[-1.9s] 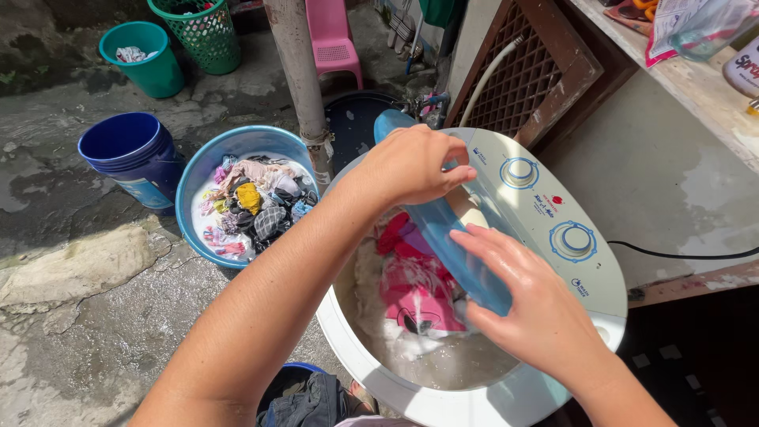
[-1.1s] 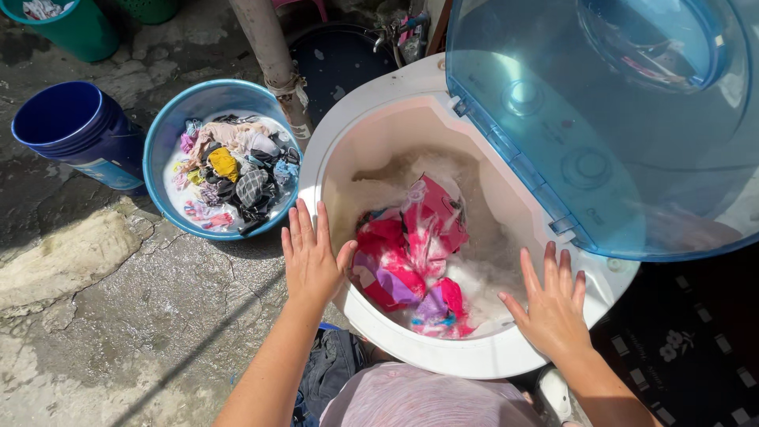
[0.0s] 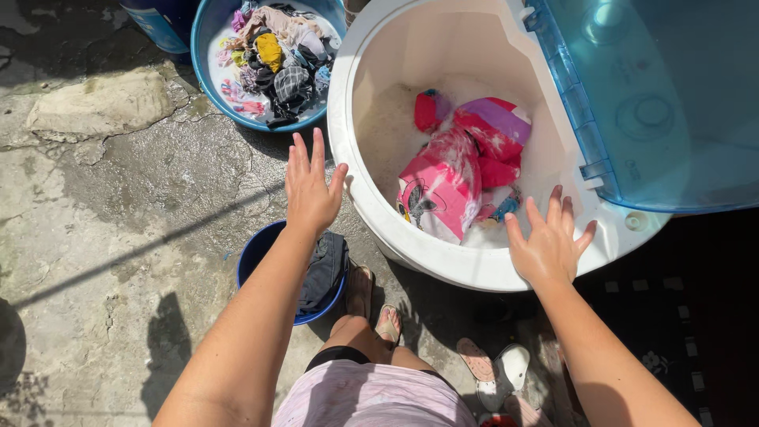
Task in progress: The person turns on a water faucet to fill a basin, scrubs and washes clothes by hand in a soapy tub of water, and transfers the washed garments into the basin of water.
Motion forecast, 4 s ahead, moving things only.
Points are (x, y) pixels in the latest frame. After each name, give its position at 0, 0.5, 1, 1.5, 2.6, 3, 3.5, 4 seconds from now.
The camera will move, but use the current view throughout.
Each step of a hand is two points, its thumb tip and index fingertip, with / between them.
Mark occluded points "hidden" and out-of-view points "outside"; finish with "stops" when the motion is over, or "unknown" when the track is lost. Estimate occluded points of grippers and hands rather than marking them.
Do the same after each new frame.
empty dark blue stacked bucket: (160, 21) (160, 21) (160, 21) (160, 21) (160, 21) outside outside outside
left hand: (344, 167)/(315, 130) (200, 383)/(147, 376) (134, 421)/(81, 410) (128, 336)/(90, 309) (171, 18)/(178, 10) (175, 45)/(159, 34) (171, 46)/(167, 37) outside
right hand: (508, 219)/(529, 200) (404, 254)/(404, 194) (290, 300)/(274, 241) (287, 274)/(285, 226) (225, 19)/outside (233, 18)/outside (235, 37)/(257, 23) outside

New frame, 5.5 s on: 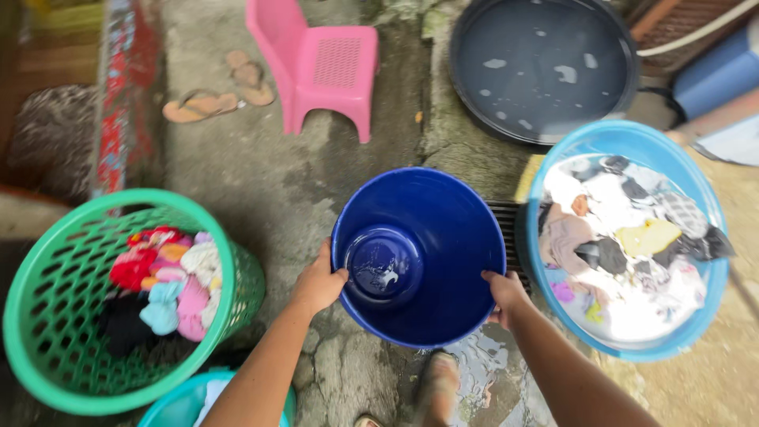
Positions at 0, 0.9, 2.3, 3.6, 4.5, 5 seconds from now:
empty dark blue stacked bucket: (417, 256) (485, 399) (508, 338) stops
left hand: (343, 272)/(325, 233) (465, 339)/(487, 315) (487, 187)/(501, 196) (495, 190)/(495, 195) (493, 217)/(515, 238) (572, 124)/(581, 120)
right hand: (484, 271)/(489, 272) outside (471, 232)/(496, 240) (482, 207)/(492, 219) (491, 249)/(513, 244) (542, 151)/(576, 147)

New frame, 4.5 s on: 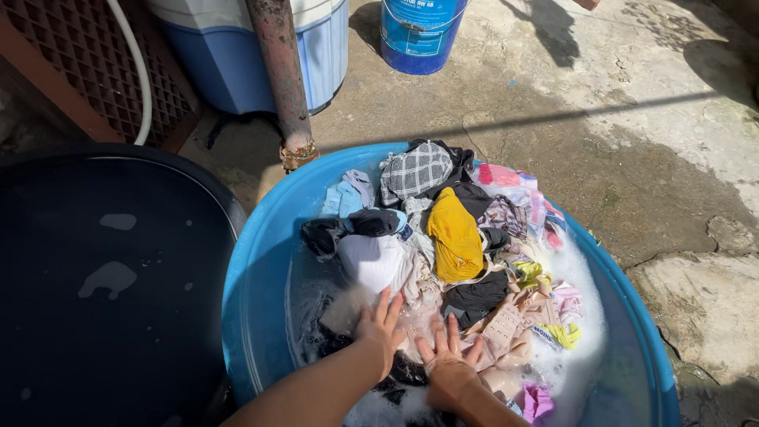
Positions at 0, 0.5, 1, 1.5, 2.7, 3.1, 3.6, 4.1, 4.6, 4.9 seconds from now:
small light blue garment: hidden hidden hidden hidden outside (466, 425) (457, 423) (449, 412) (499, 328) (490, 320)
pinkish-purple underwear: (537, 403) (537, 403) (537, 403) (537, 403) (537, 403) (465, 392) (453, 356) (444, 347) (463, 358) (463, 358)
left hand: (365, 369)/(404, 325) (196, 230)/(192, 207) outside outside (431, 379)/(436, 352) outside/(478, 387) (433, 423)/(455, 343) (410, 390)/(437, 369) (479, 316)/(474, 323) (523, 325)/(507, 286)
right hand: (434, 384)/(417, 333) (253, 306)/(260, 228) (16, 235)/(21, 120) outside/(6, 111) outside/(517, 417) (491, 406)/(466, 383) outside/(458, 343) (466, 419)/(451, 372) (538, 316)/(510, 297) (537, 295)/(487, 294)

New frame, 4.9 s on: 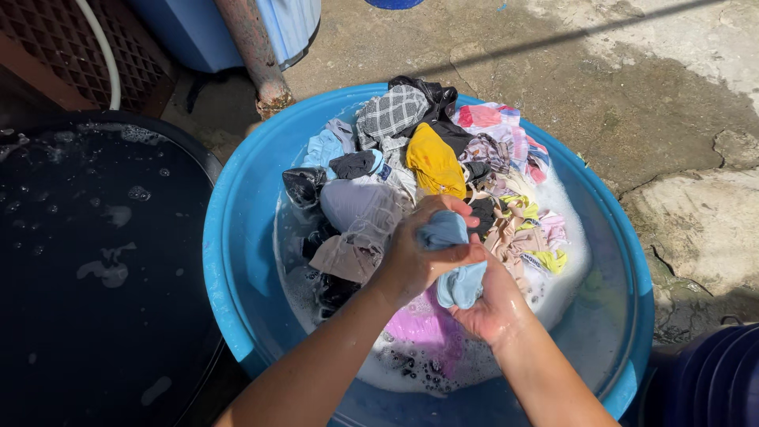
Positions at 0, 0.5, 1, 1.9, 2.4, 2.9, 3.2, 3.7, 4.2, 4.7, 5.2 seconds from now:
small light blue garment: (453, 259) (492, 293) (400, 325) (401, 251) (354, 260) (332, 289) (168, 201) (91, 238) stops
pinkish-purple underwear: (425, 326) (425, 326) (425, 326) (425, 326) (425, 326) (425, 326) (425, 326) (424, 304) (419, 306) (441, 299) (423, 319)
left hand: (474, 258)/(462, 225) (498, 264)/(484, 270) (402, 345)/(417, 287) (393, 240)/(388, 233) (331, 278)/(320, 252) (278, 231)/(293, 270) (105, 209)/(88, 200) (338, 308)/(337, 286) (422, 318)/(395, 288) (419, 279)/(426, 261) (408, 330)/(418, 297)
right hand: (499, 234)/(455, 237) (491, 254)/(468, 268) (420, 355)/(409, 293) (386, 293)/(384, 273) (308, 332)/(316, 259) (278, 317)/(283, 285) (122, 322)/(120, 247) (421, 281)/(434, 256) (419, 291)/(421, 284) (479, 283)/(494, 277) (445, 342)/(436, 305)

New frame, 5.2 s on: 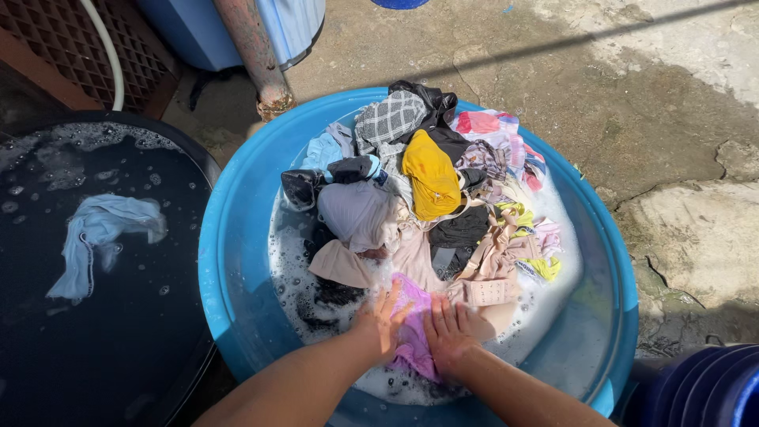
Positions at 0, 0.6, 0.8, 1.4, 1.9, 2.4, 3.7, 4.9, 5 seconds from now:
pinkish-purple underwear: (413, 326) (423, 307) (418, 312) (358, 318) (324, 331) (277, 341) (283, 328) (275, 327) (325, 340)
left hand: (398, 337)/(409, 304) (407, 305)/(399, 275) (388, 258)/(405, 255) (312, 265)/(332, 258) (302, 264)/(317, 256) (310, 265)/(334, 262) (364, 240)/(370, 265) (376, 276)/(373, 260) (341, 240)/(337, 232)
right hand: (434, 350)/(426, 313) (454, 275)/(442, 274) (472, 291)/(453, 271) (431, 266)/(409, 264) (396, 266)/(379, 273) (334, 303)/(328, 272) (369, 246)/(334, 275) (371, 254)/(359, 272) (354, 263)/(350, 281)

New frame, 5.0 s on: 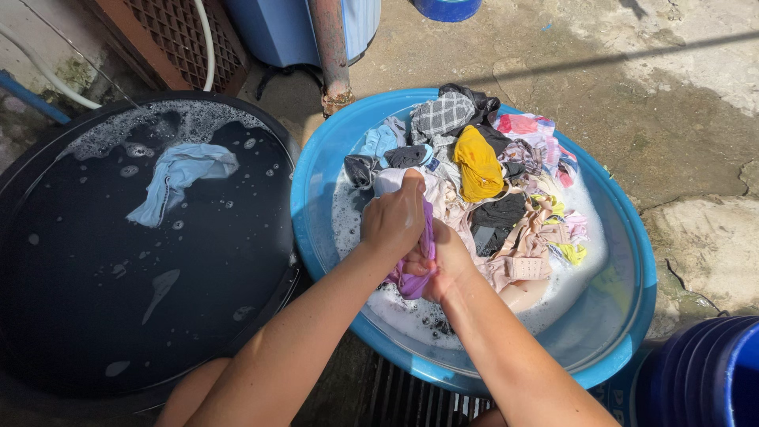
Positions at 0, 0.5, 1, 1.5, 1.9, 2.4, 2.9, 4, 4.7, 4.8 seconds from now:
pinkish-purple underwear: (415, 259) (381, 248) (403, 219) (448, 234) (423, 219) (382, 212) (406, 227) (427, 218) (432, 278) (425, 271)
left hand: (421, 193)/(417, 187) (434, 201)/(430, 196) (399, 170)/(405, 167) (463, 308)/(490, 268) (410, 179)/(415, 168) (335, 195)/(308, 184) (401, 221)/(391, 216) (384, 198)/(404, 209) (438, 266)/(436, 232) (422, 307)/(431, 261)
right hand: (422, 219)/(421, 231) (429, 219)/(417, 225) (429, 226)/(428, 213) (435, 199)/(434, 193) (420, 238)/(463, 207) (452, 196)/(426, 202) (431, 200)/(415, 205) (440, 209)/(420, 188) (470, 300)/(485, 250) (441, 315)/(444, 251)

